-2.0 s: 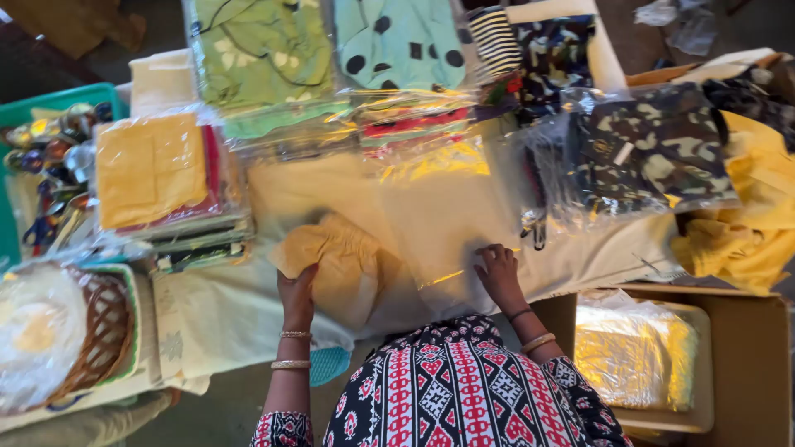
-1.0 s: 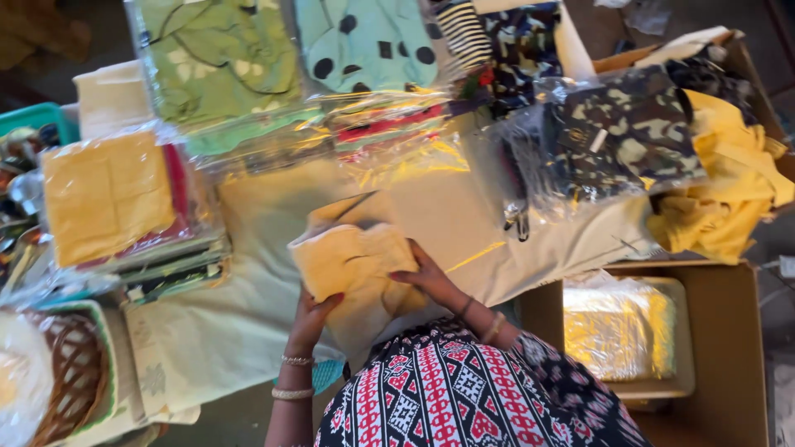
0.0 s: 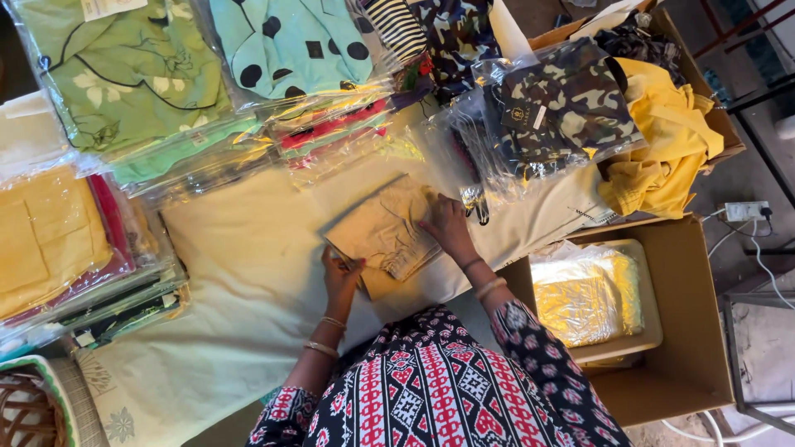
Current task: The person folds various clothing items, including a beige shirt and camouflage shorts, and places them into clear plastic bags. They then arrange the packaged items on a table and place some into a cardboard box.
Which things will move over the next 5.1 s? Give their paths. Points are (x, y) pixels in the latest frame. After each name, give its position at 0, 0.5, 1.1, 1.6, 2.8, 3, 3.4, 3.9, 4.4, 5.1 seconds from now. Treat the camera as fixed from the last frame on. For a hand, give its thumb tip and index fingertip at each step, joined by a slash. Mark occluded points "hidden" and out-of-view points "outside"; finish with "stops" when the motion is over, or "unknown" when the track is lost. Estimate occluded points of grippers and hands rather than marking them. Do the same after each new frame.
folded beige garment: (388, 233) (396, 234) (428, 248) (504, 277) (436, 252) (433, 247) (431, 249) (427, 251) (420, 240) (424, 250)
clear plastic bag: (383, 205) (383, 205) (383, 205) (395, 217) (396, 214) (400, 208) (400, 208) (398, 215) (397, 209) (380, 225)
left hand: (363, 262)/(329, 245) (400, 263)/(385, 226) (376, 260)/(375, 247) (404, 272)/(403, 265) (422, 280)/(429, 259) (417, 281)/(426, 257) (391, 270)/(380, 250) (388, 272)/(385, 252) (365, 243)/(360, 225) (385, 285)/(387, 269)
right hand: (421, 221)/(439, 196) (406, 240)/(421, 235) (430, 244)/(435, 232) (515, 283)/(519, 265) (441, 241)/(438, 212) (420, 283)/(417, 258) (418, 278)/(413, 242) (432, 307)/(413, 279) (430, 273)/(419, 257) (432, 285)/(423, 271)

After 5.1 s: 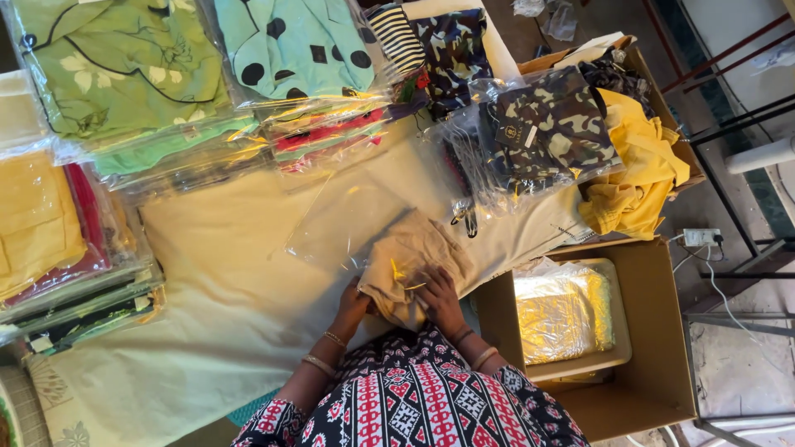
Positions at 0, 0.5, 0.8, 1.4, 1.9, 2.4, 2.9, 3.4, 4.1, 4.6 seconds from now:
folded beige garment: (412, 263) (394, 256) (397, 251) (383, 233) (380, 234) (374, 234) (357, 236) (322, 230) (327, 238) (323, 270)
clear plastic bag: (370, 236) (356, 235) (359, 236) (355, 233) (349, 234) (349, 238) (341, 240) (327, 235) (335, 243) (332, 275)
left hand: (371, 296)/(373, 281) (340, 301)/(321, 289) (408, 296)/(406, 264) (409, 279)/(413, 262) (377, 294)/(384, 268) (354, 303)/(358, 289) (357, 312)/(352, 285) (377, 291)/(376, 273) (407, 308)/(403, 276) (402, 340)/(410, 318)
right hand: (420, 298)/(412, 284) (417, 287)/(401, 273) (411, 297)/(397, 286) (385, 282)/(378, 260) (402, 298)/(393, 283) (347, 276)/(330, 259) (357, 283)/(347, 256) (345, 258)/(327, 232) (388, 198)/(387, 193) (392, 277)/(400, 253)

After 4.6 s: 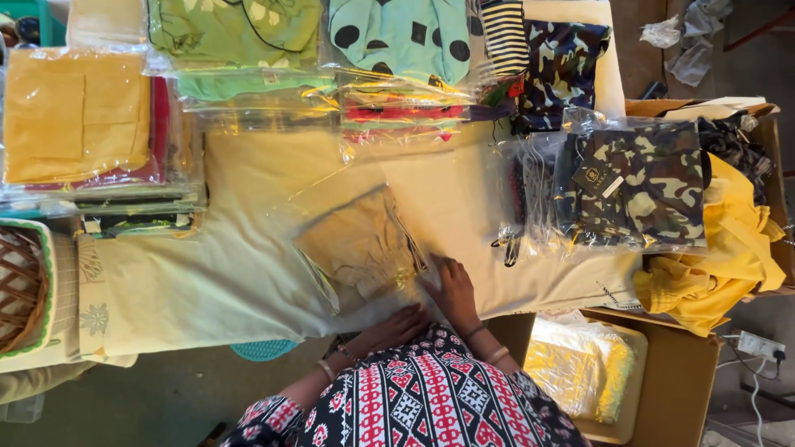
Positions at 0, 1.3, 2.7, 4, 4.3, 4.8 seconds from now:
folded beige garment: (360, 245) (357, 201) (338, 201) (346, 205) (348, 211) (357, 212)
clear plastic bag: (366, 251) (363, 229) (346, 219) (350, 225) (353, 233) (360, 234)
left hand: (410, 336)/(425, 318) (377, 338)/(387, 318) (363, 308)/(361, 305) (354, 237)/(335, 195) (350, 244)/(335, 201) (329, 266)/(296, 237)
right hand: (423, 275)/(439, 255) (420, 273)/(424, 259) (362, 238)/(365, 209) (366, 244)/(384, 215) (376, 301)/(388, 270) (416, 267)/(431, 254)

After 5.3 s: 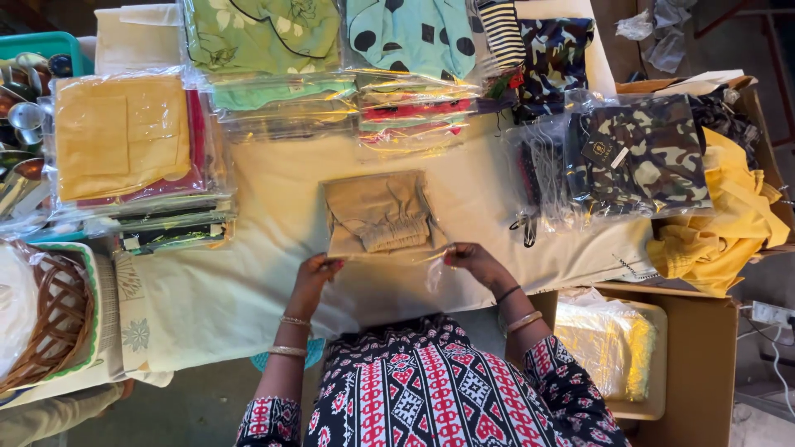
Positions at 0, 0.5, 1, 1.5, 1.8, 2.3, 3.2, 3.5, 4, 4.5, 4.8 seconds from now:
folded beige garment: (379, 215) (375, 209) (373, 214) (369, 219) (374, 226) (377, 239) (368, 239) (364, 242) (365, 241) (357, 241) (358, 238)
clear plastic bag: (381, 223) (376, 210) (373, 214) (369, 218) (374, 225) (377, 238) (371, 239) (368, 243) (368, 242) (361, 242) (361, 239)
left hand: (340, 266)/(342, 262) (339, 264)/(328, 262) (366, 249)/(353, 223) (357, 261)/(326, 244) (351, 261)/(315, 248) (347, 264)/(330, 260) (236, 204)/(180, 156) (208, 199)/(175, 152) (209, 192)/(178, 152) (203, 191)/(177, 149) (181, 173)/(146, 138)
right hand: (446, 261)/(443, 256) (443, 247)/(446, 243) (431, 223)/(437, 206) (419, 225)/(432, 203) (419, 223)/(437, 207) (419, 236)/(427, 226) (408, 242)/(406, 226) (402, 241)/(401, 223) (405, 244)/(402, 227) (397, 242)/(394, 224) (396, 240)/(394, 221)

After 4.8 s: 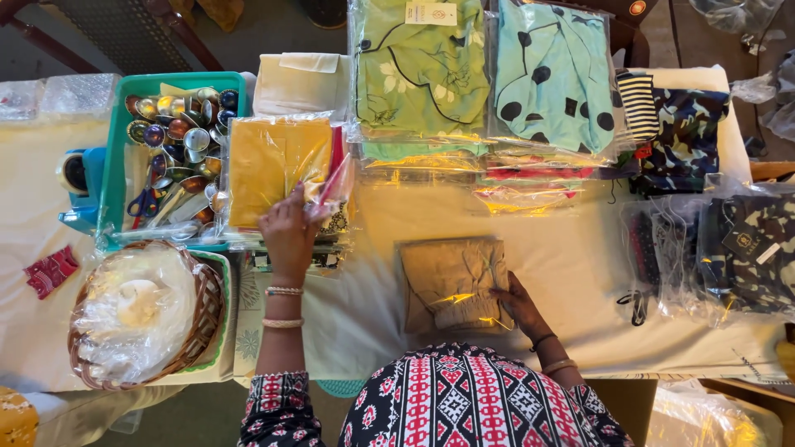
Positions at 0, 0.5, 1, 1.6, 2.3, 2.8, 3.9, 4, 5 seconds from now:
folded beige garment: (456, 286) (455, 288) (409, 211) (333, 176) hidden hidden hidden hidden hidden
clear plastic bag: (456, 286) (455, 288) (409, 211) (333, 176) hidden hidden hidden hidden hidden
bagged yellow and red garments: (284, 173) (281, 170) (247, 162) (262, 150) (284, 164) (289, 173) stops
left hand: (318, 215)/(298, 183) (302, 203)/(285, 181) (234, 196)/(240, 191) (285, 202)/(276, 168) (293, 143)/(262, 124) (316, 164)/(282, 131) (320, 177)/(279, 141) (321, 185)/(281, 148) (548, 337)/(563, 308)
right hand: (493, 292)/(490, 272) (492, 295)/(491, 272) (468, 226)/(476, 186) (335, 181)/(346, 156) (338, 197)/(354, 155) (314, 204)/(321, 161) (456, 295)/(457, 266) (466, 298)/(470, 269) (642, 371)/(677, 362)

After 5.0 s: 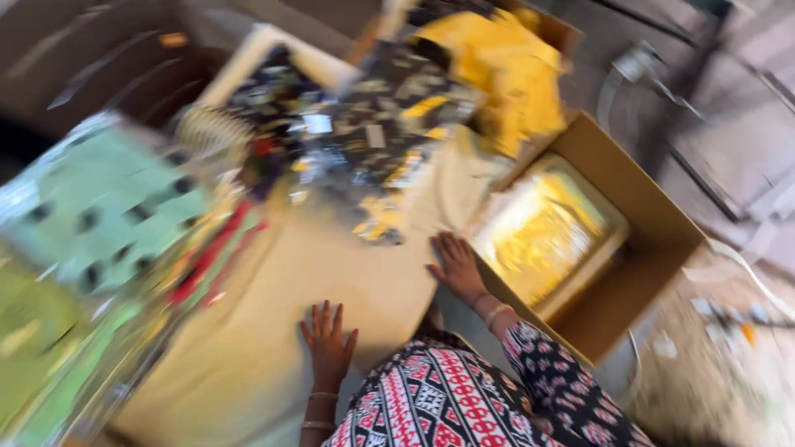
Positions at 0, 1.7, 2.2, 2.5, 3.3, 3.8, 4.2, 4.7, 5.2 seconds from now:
clear plastic bag: hidden (550, 249) (567, 229) (575, 243) (332, 320) (297, 346) (293, 363) (294, 323) (291, 322)
left hand: (358, 331)/(341, 304) (392, 308)/(380, 288) (388, 312)/(374, 292) (381, 308)/(366, 287) (293, 356)/(280, 335) (288, 368)/(294, 360) (250, 389)/(242, 375) (266, 325)/(231, 321) (348, 339)/(335, 325)
right hand: (429, 266)/(435, 236) (554, 272)/(546, 279) (619, 255)/(601, 255) (619, 252)/(610, 253) (399, 305)/(395, 305) (326, 313)/(306, 269) (320, 274)/(319, 277) (353, 282)/(351, 286) (374, 271)/(375, 269)

